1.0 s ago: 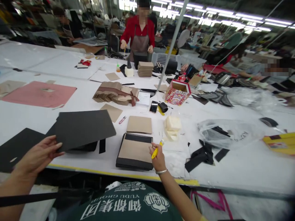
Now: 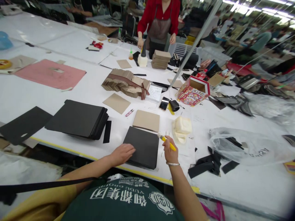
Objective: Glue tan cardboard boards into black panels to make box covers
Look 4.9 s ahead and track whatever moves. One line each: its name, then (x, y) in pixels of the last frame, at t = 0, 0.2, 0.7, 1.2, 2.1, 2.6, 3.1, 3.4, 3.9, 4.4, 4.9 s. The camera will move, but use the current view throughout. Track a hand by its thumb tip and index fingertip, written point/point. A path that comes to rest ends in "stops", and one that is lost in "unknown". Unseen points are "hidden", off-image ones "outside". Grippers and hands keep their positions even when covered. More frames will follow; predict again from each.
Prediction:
yellow-handled glue brush: (168, 142) (141, 139) (138, 131) (163, 140) (178, 135) (143, 117) (160, 114) (167, 118) (172, 137) (182, 139) (163, 134)
left hand: (131, 156)/(135, 152) (138, 167)/(145, 160) (137, 170)/(145, 159) (137, 169)/(146, 159) (151, 145)/(153, 139) (156, 130)/(153, 128) unknown
right hand: (164, 141)/(162, 138) (142, 137)/(140, 137) (136, 130)/(135, 131) (161, 137)/(160, 139) (176, 132)/(171, 132) (141, 116)/(142, 117) (159, 112)/(158, 114) (164, 118)/(163, 117) (170, 137)/(168, 134) (180, 137)/(178, 136) (159, 130)/(162, 131)

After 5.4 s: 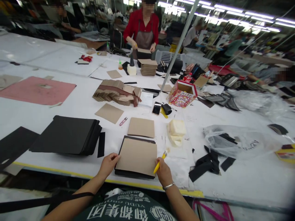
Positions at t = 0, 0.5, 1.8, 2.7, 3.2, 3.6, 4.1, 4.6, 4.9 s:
yellow-handled glue brush: (159, 163) (157, 156) (155, 156) (156, 154) (164, 147) (135, 140) (158, 144) (195, 173) (196, 181)
left hand: (120, 156)/(119, 158) (120, 151)/(119, 155) (121, 149)/(120, 150) (122, 152)/(119, 155) (131, 153)/(131, 153) (139, 163)/(142, 156) (139, 163)/(143, 157) (139, 164)/(144, 158) (139, 164)/(145, 158)
right hand: (157, 162)/(156, 160) (154, 156)/(153, 155) (153, 155)/(153, 154) (154, 156)/(153, 155) (158, 145)/(161, 141) (133, 137)/(133, 139) (156, 143)/(155, 145) (190, 170)/(189, 164) (194, 183)/(193, 179)

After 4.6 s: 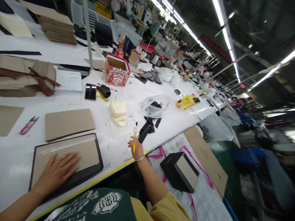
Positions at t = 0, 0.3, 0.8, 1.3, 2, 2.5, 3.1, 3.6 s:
yellow-handled glue brush: (135, 141) (141, 145) (141, 144) (141, 139) (105, 148) (96, 138) (92, 133) (93, 133)
black strip: hidden hidden (140, 140) (139, 142) (97, 155) (68, 149) (66, 142) (68, 142)
left hand: (74, 168)/(80, 158) (74, 168)/(81, 157) (74, 169)/(80, 158) (74, 169)/(80, 158) (84, 166)/(85, 148) (40, 156)/(41, 159) (34, 150)/(36, 154) (36, 149)/(35, 155)
right hand: (130, 141)/(130, 137) (139, 147)/(138, 144) (140, 148)/(139, 144) (140, 143)/(139, 140) (97, 154)/(101, 148) (89, 141)/(92, 139) (87, 135)/(89, 132) (87, 135)/(89, 131)

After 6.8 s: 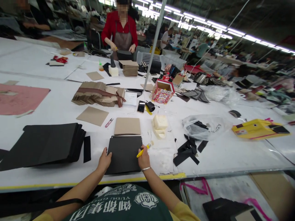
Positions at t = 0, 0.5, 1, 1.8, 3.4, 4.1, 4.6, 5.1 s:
yellow-handled glue brush: (143, 151) (165, 144) (174, 137) (168, 137) (127, 115) (145, 128) (154, 127) (142, 126)
left hand: (111, 151)/(108, 147) (124, 166)/(126, 148) (130, 161)/(133, 146) (130, 137)/(127, 132) (135, 131)/(132, 130) (131, 134)/(132, 128) (131, 132)/(131, 130) (126, 124)/(126, 123)
right hand: (141, 150)/(142, 147) (163, 143)/(162, 141) (173, 135)/(171, 135) (167, 137)/(165, 136) (128, 114)/(127, 115) (143, 126)/(142, 128) (152, 125)/(152, 122) (140, 127)/(140, 126)

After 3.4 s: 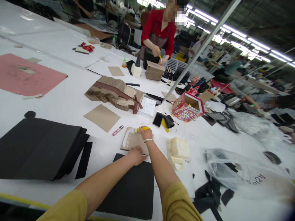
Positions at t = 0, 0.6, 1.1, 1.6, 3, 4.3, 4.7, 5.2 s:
yellow-handled glue brush: (141, 130) (160, 154) (176, 162) (156, 150) (162, 199) (157, 188) stops
tan cardboard board: (136, 141) (136, 141) (136, 141) (141, 138) (130, 182) (131, 179) (129, 180) (129, 182)
left hand: (147, 156)/(143, 150) (139, 155)/(143, 147) (140, 154)/(141, 149) (138, 144)/(139, 143) (108, 185)/(108, 186) (109, 180)/(107, 183) stops
right hand: (142, 128)/(141, 129) (159, 151)/(156, 153) (175, 160)/(173, 153) (154, 151)/(153, 148) (155, 196)/(158, 194) (151, 188)/(154, 184) stops

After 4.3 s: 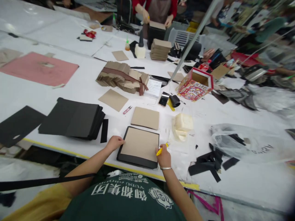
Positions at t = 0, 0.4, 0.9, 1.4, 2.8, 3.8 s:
yellow-handled glue brush: (162, 149) (160, 149) (160, 149) (164, 142) (197, 173) (170, 160)
black strip: hidden hidden hidden hidden (203, 173) (180, 164)
left hand: (124, 142)/(123, 144) (123, 143)/(122, 144) (123, 143)/(122, 144) (132, 156)/(137, 149) stops
right hand: (157, 149)/(159, 147) (156, 149)/(158, 147) (157, 149)/(159, 148) (160, 140)/(159, 137) (194, 173)/(195, 170) (165, 159)/(168, 156)

